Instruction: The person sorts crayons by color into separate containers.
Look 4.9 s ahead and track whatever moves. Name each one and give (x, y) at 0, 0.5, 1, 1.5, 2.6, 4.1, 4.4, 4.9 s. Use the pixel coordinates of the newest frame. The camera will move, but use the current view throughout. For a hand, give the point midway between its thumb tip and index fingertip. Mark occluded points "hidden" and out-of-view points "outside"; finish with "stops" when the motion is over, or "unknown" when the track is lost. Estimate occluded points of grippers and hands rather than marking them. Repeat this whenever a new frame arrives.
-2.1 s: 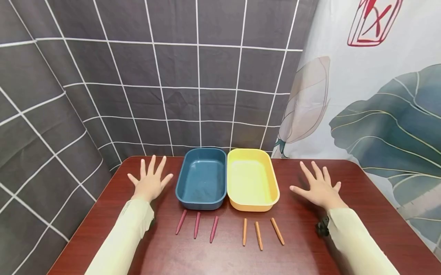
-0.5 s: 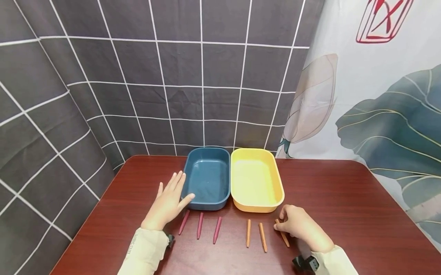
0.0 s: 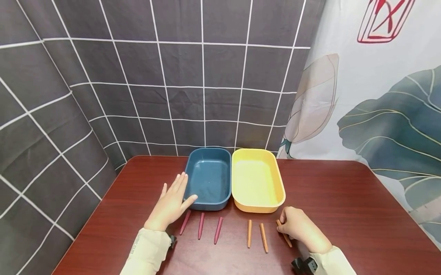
orange crayon: (285, 236) (287, 233) (277, 220) (275, 212) (262, 185) (236, 188) stops
right hand: (285, 229) (286, 225) (282, 224) (277, 215) (263, 176) (244, 184) (244, 182) (247, 178)

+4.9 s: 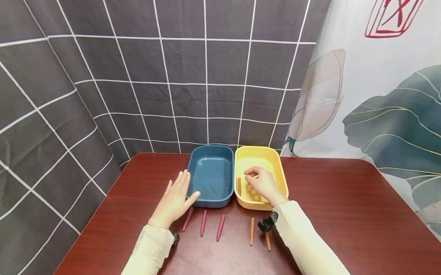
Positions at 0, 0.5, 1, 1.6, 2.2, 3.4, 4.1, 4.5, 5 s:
orange crayon: (267, 239) (267, 239) (267, 239) (267, 239) (267, 239) (269, 235) (262, 222) (261, 220) (264, 222)
right hand: (250, 176) (256, 182) (261, 200) (266, 215) (270, 229) (271, 229) (267, 225) (264, 224) (263, 216)

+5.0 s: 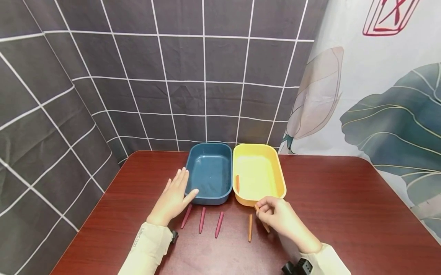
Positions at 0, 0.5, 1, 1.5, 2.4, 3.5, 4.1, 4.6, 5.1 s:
orange crayon: (263, 219) (260, 214) (258, 198) (252, 184) stops
right hand: (261, 213) (260, 206) (259, 191) (253, 175) (249, 180) (253, 182) (254, 177) (251, 191) (253, 215)

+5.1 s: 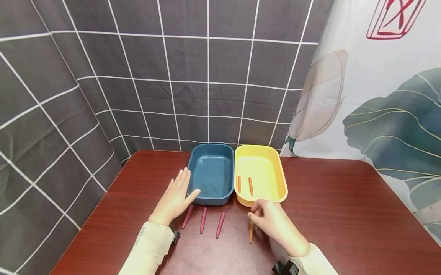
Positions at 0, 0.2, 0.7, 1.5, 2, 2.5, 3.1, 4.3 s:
orange crayon: (252, 230) (252, 230) (251, 230) (249, 223) (247, 217) (253, 217) (261, 193) (261, 186)
right hand: (255, 216) (255, 223) (257, 228) (255, 225) (251, 223) (252, 210) (262, 186) (262, 181)

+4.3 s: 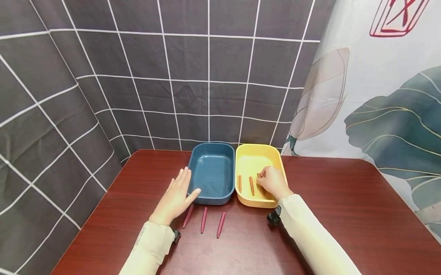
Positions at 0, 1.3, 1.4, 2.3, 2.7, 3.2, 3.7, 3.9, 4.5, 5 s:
right hand: (263, 181) (264, 180) (264, 180) (277, 176) (278, 178) unknown

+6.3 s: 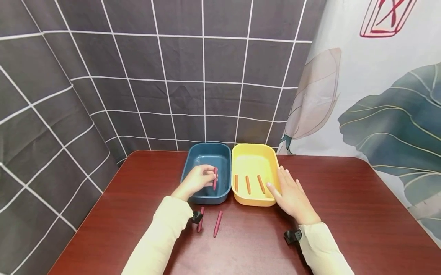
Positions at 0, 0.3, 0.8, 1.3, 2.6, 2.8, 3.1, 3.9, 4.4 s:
magenta crayon: (216, 179) (221, 182) (221, 187) (215, 186) stops
left hand: (219, 175) (226, 181) (226, 182) (220, 175) (210, 207) (210, 212) (206, 218) (204, 218) (208, 218)

